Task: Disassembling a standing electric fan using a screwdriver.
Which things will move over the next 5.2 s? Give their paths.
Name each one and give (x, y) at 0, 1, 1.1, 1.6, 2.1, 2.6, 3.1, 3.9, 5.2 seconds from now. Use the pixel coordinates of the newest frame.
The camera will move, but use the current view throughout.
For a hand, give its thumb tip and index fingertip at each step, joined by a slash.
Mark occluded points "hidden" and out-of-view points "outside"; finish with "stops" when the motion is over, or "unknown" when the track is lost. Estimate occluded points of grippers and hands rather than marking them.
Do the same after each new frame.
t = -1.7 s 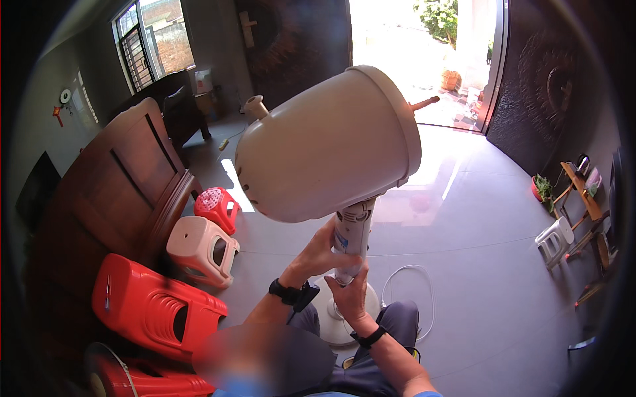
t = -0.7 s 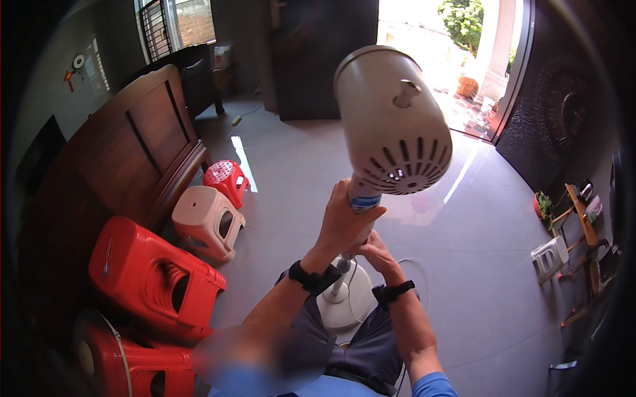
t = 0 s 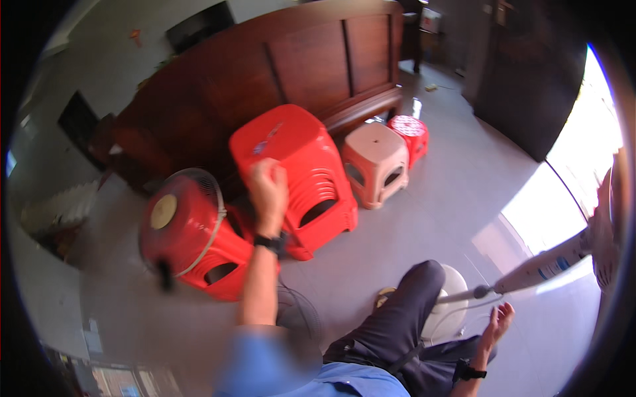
white standing fan: (556, 265) (556, 265) (556, 265) (556, 265) (548, 278) (542, 264) (541, 261) (544, 265) (558, 207)
red-handled screwdriver: (265, 142) (479, 318) (490, 329) (474, 334) (476, 325) (481, 309) (488, 311) (480, 314) (500, 274)
left hand: (279, 168)/(274, 163) (458, 322)/(464, 315) (467, 330)/(470, 325) (479, 306)/(479, 310) (499, 277)/(498, 262) (495, 268)/(498, 258) (494, 269)/(496, 255) (496, 272)/(497, 255) (530, 219)/(520, 214)
right hand: (496, 307)/(505, 300) (464, 327)/(477, 316) (480, 336)/(488, 327) (464, 339)/(461, 337) (470, 334)/(468, 330) (490, 323)/(479, 316) (487, 326)/(491, 324) (488, 328)/(488, 322) (507, 296)/(515, 295)

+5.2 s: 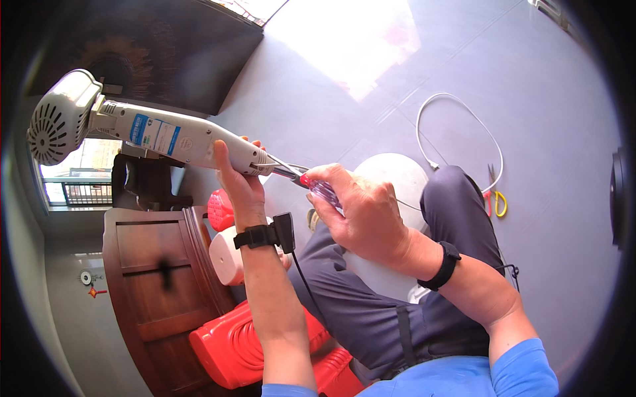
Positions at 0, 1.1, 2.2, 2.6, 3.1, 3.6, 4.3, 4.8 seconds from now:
red-handled screwdriver: (305, 180) (280, 170) (276, 176) (284, 184) (266, 180) (263, 184) (269, 172) (266, 176)
right hand: (318, 195)/(316, 176) (286, 173)/(291, 170) (281, 184)/(278, 188) (288, 193)/(292, 185) (274, 195)/(279, 188) (272, 206)/(271, 196) (273, 178)/(281, 171) (270, 187)/(276, 179)

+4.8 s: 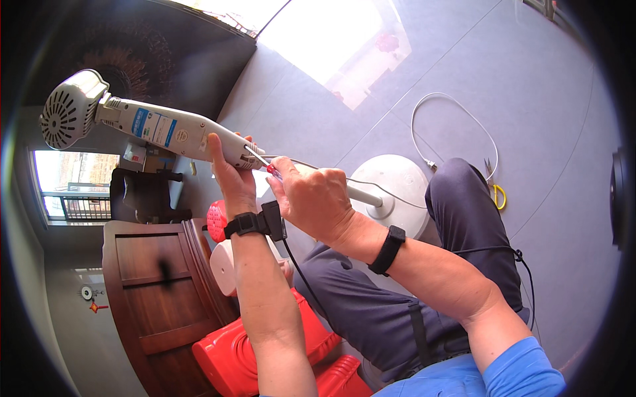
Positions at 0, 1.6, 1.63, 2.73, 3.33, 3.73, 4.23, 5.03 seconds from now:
white standing fan: (157, 127) (156, 133) (157, 133) (157, 131) (169, 136) (180, 136) (201, 145) (213, 142)
red-handled screwdriver: (270, 168) (269, 169) (268, 168) (262, 167) (284, 171) (304, 180) (347, 187) (375, 187)
left hand: (209, 139)/(228, 135) (209, 146)/(226, 140) (209, 146)/(226, 140) (209, 144)/(233, 140) (232, 146)/(244, 142) (254, 147)/(260, 142) (289, 156)/(287, 149) (335, 189)/(343, 184)
right hand: (275, 179)/(281, 171) (279, 171)/(274, 188) (279, 172)/(275, 187) (280, 185)/(275, 175) (288, 183)/(288, 187) (332, 192)/(319, 175) (346, 195)/(344, 195) (368, 187)/(372, 175)

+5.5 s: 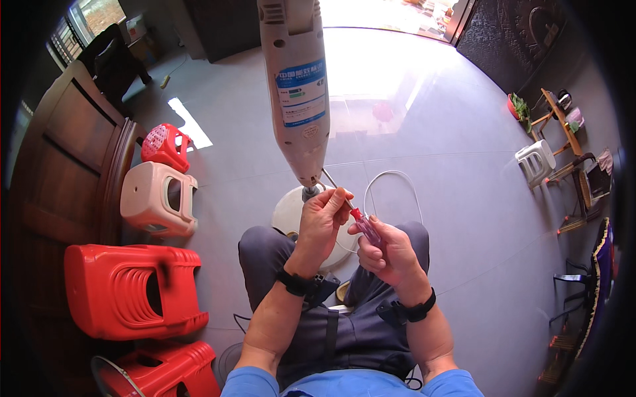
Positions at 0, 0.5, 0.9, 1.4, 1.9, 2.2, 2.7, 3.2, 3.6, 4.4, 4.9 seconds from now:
left hand: (337, 190)/(349, 197) (336, 194)/(347, 202) (338, 197)/(349, 202) (334, 195)/(347, 202) (335, 192)/(348, 200) (334, 192)/(347, 198) (334, 190)/(348, 194) (335, 191)/(347, 195) (333, 191)/(346, 193) (327, 185)/(337, 186) (322, 191)/(336, 189)
right hand: (376, 215)/(350, 229) (359, 224)/(353, 229) (358, 230)/(365, 219) (355, 232)/(363, 221) (358, 230)/(361, 221) (359, 225)/(364, 216) (360, 230)/(366, 216) (357, 234)/(369, 219) (356, 233)/(369, 215) (354, 234)/(368, 218) (352, 242)/(365, 224)

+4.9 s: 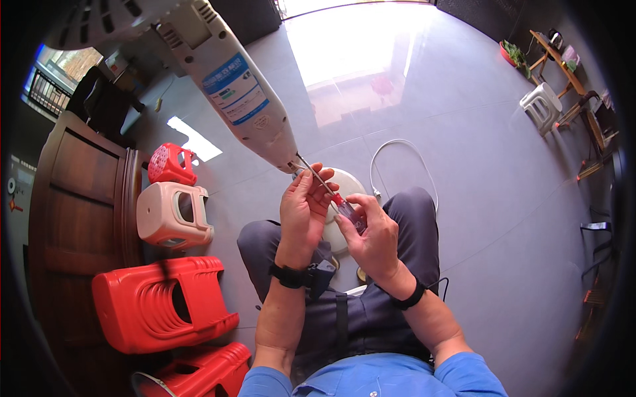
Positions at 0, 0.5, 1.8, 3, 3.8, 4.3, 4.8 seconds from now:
white standing fan: (240, 93) (240, 93) (241, 43) (240, 82) (247, 89) stops
red-handled screwdriver: (338, 199) (313, 223) (297, 144) (301, 173) (310, 190) (311, 206) (309, 208)
left hand: (304, 172)/(318, 168) (289, 189)/(297, 187) (259, 58)/(257, 58) (272, 103)/(268, 95) (300, 175)/(311, 183) (293, 174)/(306, 178) (292, 176)/(306, 177)
right hand: (342, 218)/(351, 198) (319, 236)/(315, 229) (299, 152)/(302, 143) (312, 186)/(313, 177) (314, 203)/(314, 187) (324, 213)/(306, 227) (324, 218)/(306, 225)

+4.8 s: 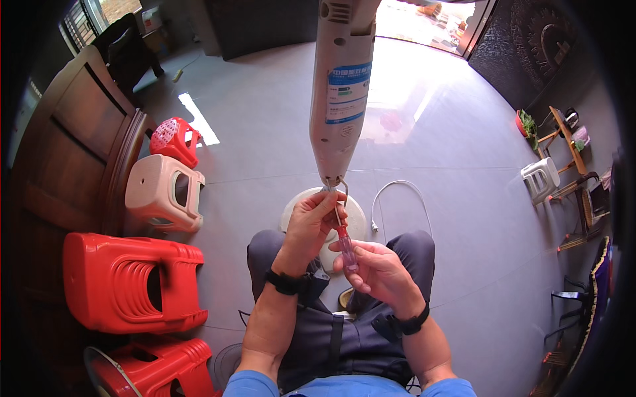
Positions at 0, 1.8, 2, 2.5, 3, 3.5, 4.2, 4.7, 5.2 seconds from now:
red-handled screwdriver: (342, 231) (361, 234) (359, 231) (351, 232) (349, 233) (345, 235) (345, 232) (351, 229) (341, 231)
left hand: (332, 195)/(343, 200) (344, 196)/(357, 198) (340, 193)/(354, 196) (334, 189)/(351, 190) (330, 189)/(346, 188) (326, 188)/(340, 185) (325, 186)/(342, 184) (337, 198)/(349, 203) (330, 196)/(345, 200)
right hand: (358, 245)/(334, 247) (376, 244)/(354, 249) (376, 246)/(353, 250) (356, 254)/(357, 246) (361, 251)/(348, 254) (361, 247)/(338, 255) (355, 251)/(346, 252) (350, 250)/(360, 241) (352, 249)/(340, 255)

